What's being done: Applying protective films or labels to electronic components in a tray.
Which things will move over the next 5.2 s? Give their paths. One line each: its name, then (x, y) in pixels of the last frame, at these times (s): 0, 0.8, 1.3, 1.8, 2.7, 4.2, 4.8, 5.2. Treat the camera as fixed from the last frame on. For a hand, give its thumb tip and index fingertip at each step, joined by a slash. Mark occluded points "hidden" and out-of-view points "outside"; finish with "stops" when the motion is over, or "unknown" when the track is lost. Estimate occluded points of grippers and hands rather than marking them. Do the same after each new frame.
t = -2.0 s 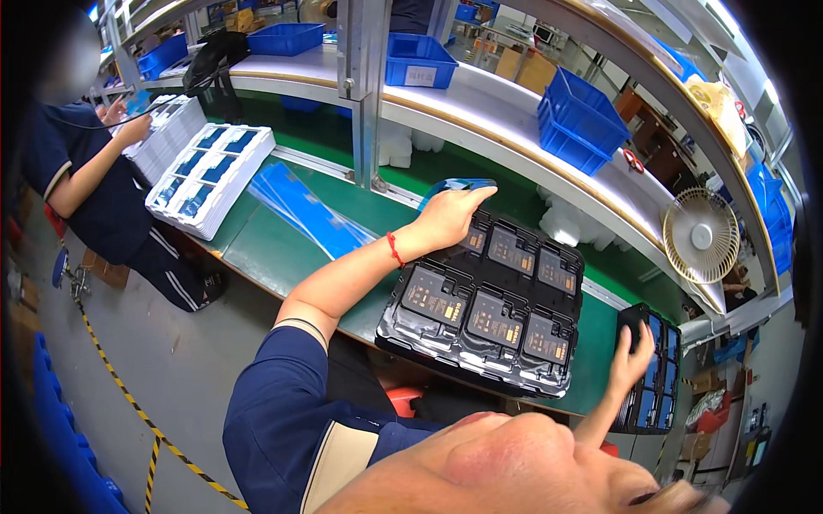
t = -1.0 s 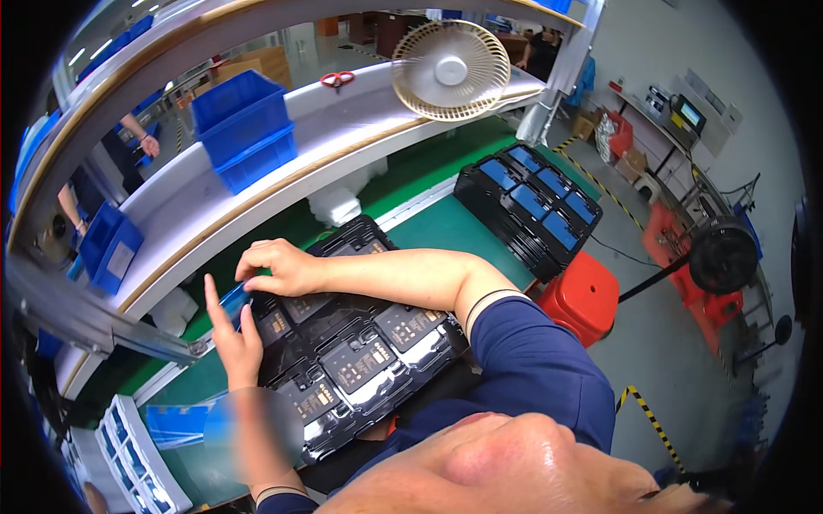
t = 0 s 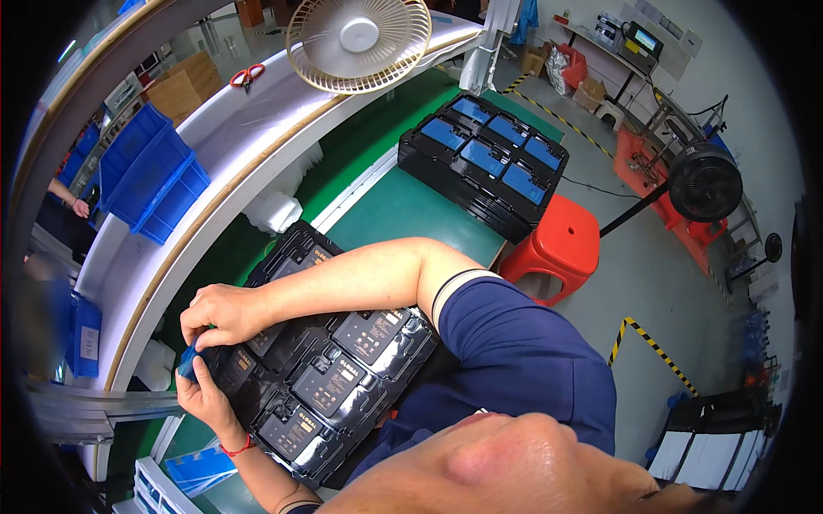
clear backing strip with blue films: (188, 362) (189, 361) (190, 359) (189, 361) (192, 361) (219, 363) (232, 367) (218, 353)
left hand: (195, 359)/(196, 354) (195, 359)/(196, 351) (195, 357)/(198, 352) (195, 362)/(197, 355) (195, 361)/(198, 356) (189, 353)/(179, 337) (195, 352)/(188, 331) (200, 354)/(192, 330)

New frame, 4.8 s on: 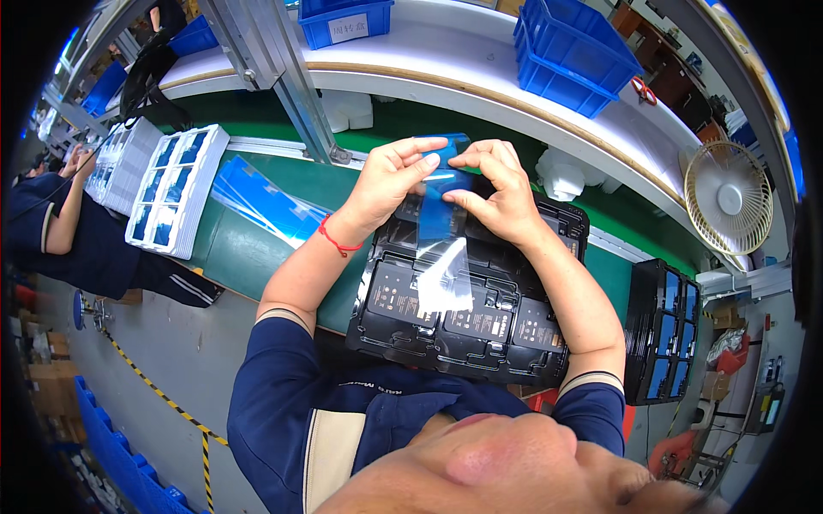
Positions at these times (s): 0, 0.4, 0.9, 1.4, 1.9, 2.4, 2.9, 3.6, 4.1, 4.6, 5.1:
clear backing strip with blue films: (440, 206) (448, 186) (441, 155) (426, 139) (431, 139) (442, 156) (441, 154) (441, 154) (440, 152) (454, 174) (448, 191)
blue protective film piece: hidden hidden hidden (458, 170) (482, 171) (560, 238) (556, 240) (552, 239) (550, 238) (572, 251) (572, 251)
left hand: (437, 160)/(446, 142) (443, 169)/(454, 148) (400, 134)/(414, 122) (445, 172)/(441, 149) (445, 173)/(447, 162) (449, 183)/(462, 163) (447, 183)/(460, 165) (445, 182)/(460, 166) (445, 183)/(459, 163) (459, 193)/(461, 133) (458, 182)/(459, 190)
right hand: (454, 197)/(459, 166) (457, 194)/(464, 176) (481, 183)/(477, 174) (474, 182)/(487, 119) (512, 172)/(519, 174) (580, 245)/(587, 253) (575, 243)/(582, 252) (570, 246)/(575, 252) (571, 246)/(591, 244) (469, 185)/(487, 143) (488, 181)/(493, 170)

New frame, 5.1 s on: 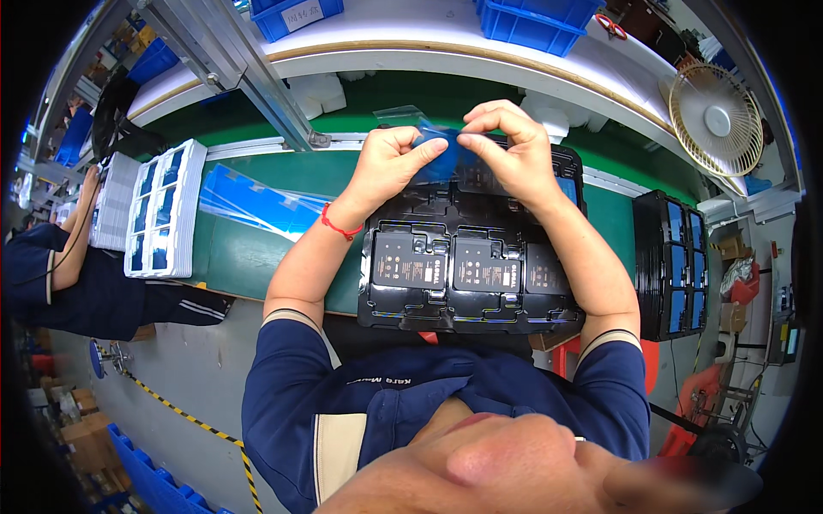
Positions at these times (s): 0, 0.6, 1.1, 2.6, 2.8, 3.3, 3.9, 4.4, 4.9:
clear backing strip with blue films: (431, 152) (430, 167) (402, 215) (394, 215) (394, 214) (397, 213) (408, 228) (415, 235) (400, 230)
blue protective film piece: hidden (455, 135) (475, 138) (492, 175) (492, 176) (489, 176) hidden hidden (469, 185)
blue protective film piece: hidden hidden hidden (402, 93) (403, 93) (402, 91) (425, 139) (431, 146) (415, 111)
left hand: (439, 141)/(442, 150) (429, 137)/(425, 125) (426, 137)/(426, 131) (405, 119)/(410, 112) (405, 118)/(410, 111) (399, 121)/(404, 108) (435, 151)/(424, 95) (420, 147)/(431, 102) (395, 130)/(398, 92)
right hand: (469, 133)/(472, 122) (471, 142)/(484, 90) (501, 134)/(505, 135) (510, 167)/(512, 167) (510, 168)/(512, 168) (519, 167)/(529, 149) (433, 159)/(440, 136) (438, 160)/(434, 140) (447, 139)/(453, 123)

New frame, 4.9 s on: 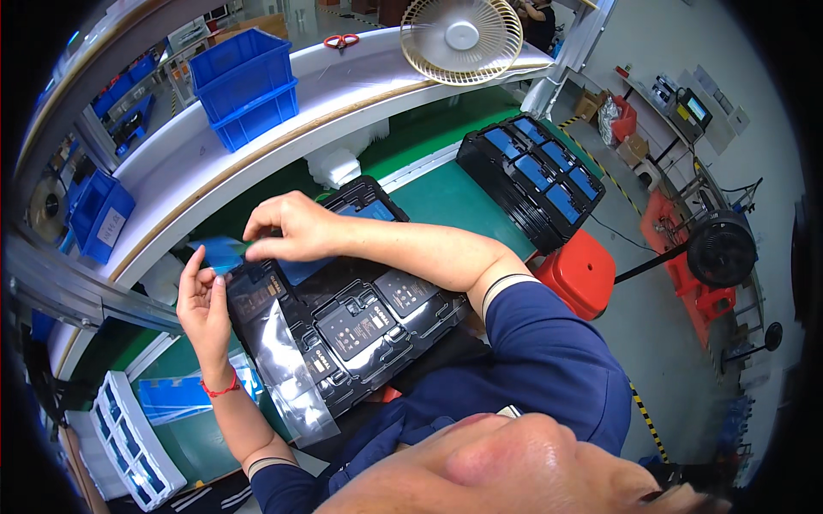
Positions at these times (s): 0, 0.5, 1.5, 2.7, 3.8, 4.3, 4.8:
clear backing strip with blue films: (276, 347) (274, 356) (245, 307) (215, 299) (222, 299) hidden hidden
blue protective film piece: (221, 253) (244, 270) (221, 257) (249, 284) (252, 294) stops
left hand: (220, 277)/(202, 247) (241, 284)/(226, 245) (206, 278)/(222, 259) (210, 299)/(209, 280) (225, 301)/(225, 280) (234, 304)/(240, 293) (219, 271)/(215, 258)
right hand: (254, 257)/(252, 240) (253, 270)/(249, 266) (254, 258)/(234, 248) (273, 261)/(282, 256) (274, 271)/(283, 267) (280, 275)/(286, 270) (263, 282)/(254, 249)

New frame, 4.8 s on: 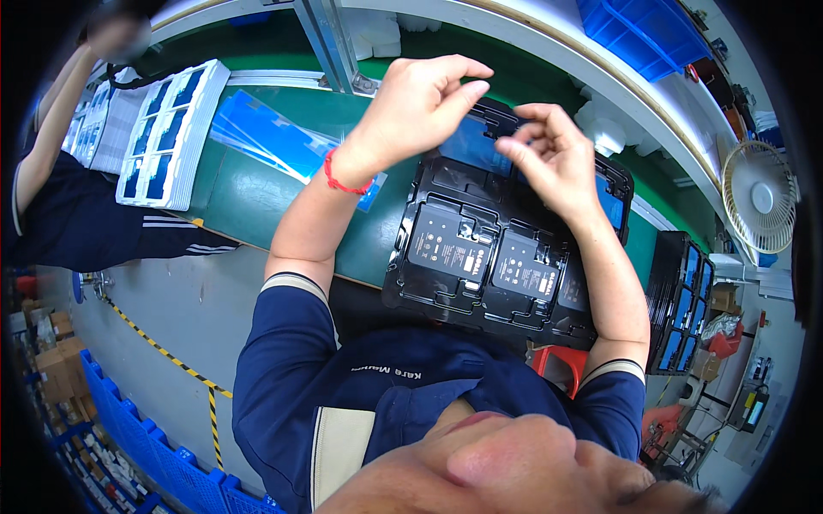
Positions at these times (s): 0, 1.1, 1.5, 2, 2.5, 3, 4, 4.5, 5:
clear backing strip with blue films: hidden hidden hidden (288, 147) (288, 147) (288, 146) (445, 69) (535, 185) (538, 156)
left hand: (482, 94)/(486, 79) outside (481, 403)/(517, 354) (353, 182)/(312, 150) (345, 170)/(315, 148) (344, 163)/(318, 149) (457, 65)/(446, 58) (544, 192)/(512, 163) (558, 187)/(537, 127)
right hand: (501, 146)/(520, 114) (566, 360)/(564, 357) (540, 269)/(537, 268) (517, 169)/(513, 169) (538, 157)/(532, 156) (574, 205)/(565, 197) (586, 368)/(579, 335) (561, 168)/(560, 139) (583, 161)/(595, 151)

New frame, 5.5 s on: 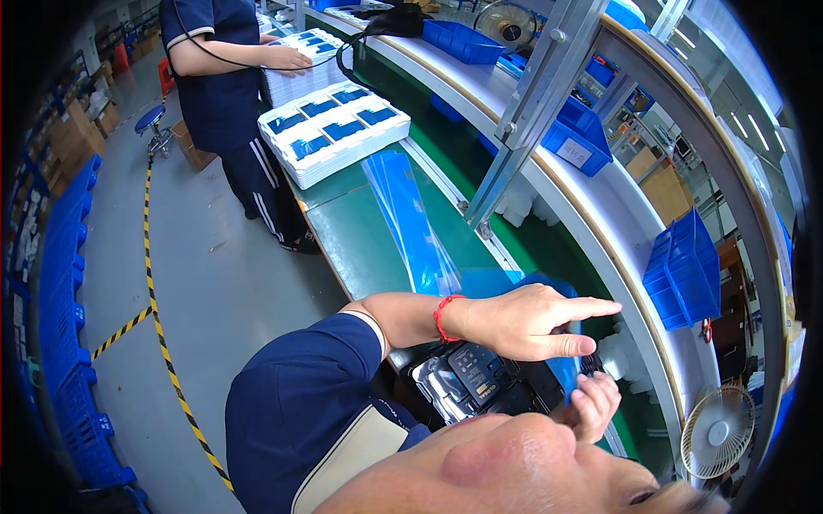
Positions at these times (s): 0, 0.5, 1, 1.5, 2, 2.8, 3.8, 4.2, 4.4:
clear backing strip with blue films: (556, 321) (557, 317) (559, 316) (565, 310) (563, 309) (563, 307) (582, 270) (581, 323) (580, 319)
left hand: (589, 352)/(612, 305) (583, 362)/(605, 334) (575, 366)/(577, 359) (575, 348)/(591, 338) (577, 336)/(596, 317) (576, 336)/(595, 316) (577, 339)/(587, 310) (555, 371)/(553, 355) (563, 349)/(557, 342)
right hand: (573, 389)/(580, 393) (552, 401)/(553, 397) (554, 388)/(552, 387) (551, 388)/(549, 384) (551, 386)/(547, 382) (552, 388)/(548, 384) (590, 383)/(601, 381) (576, 369)/(590, 355) (573, 369)/(604, 344)

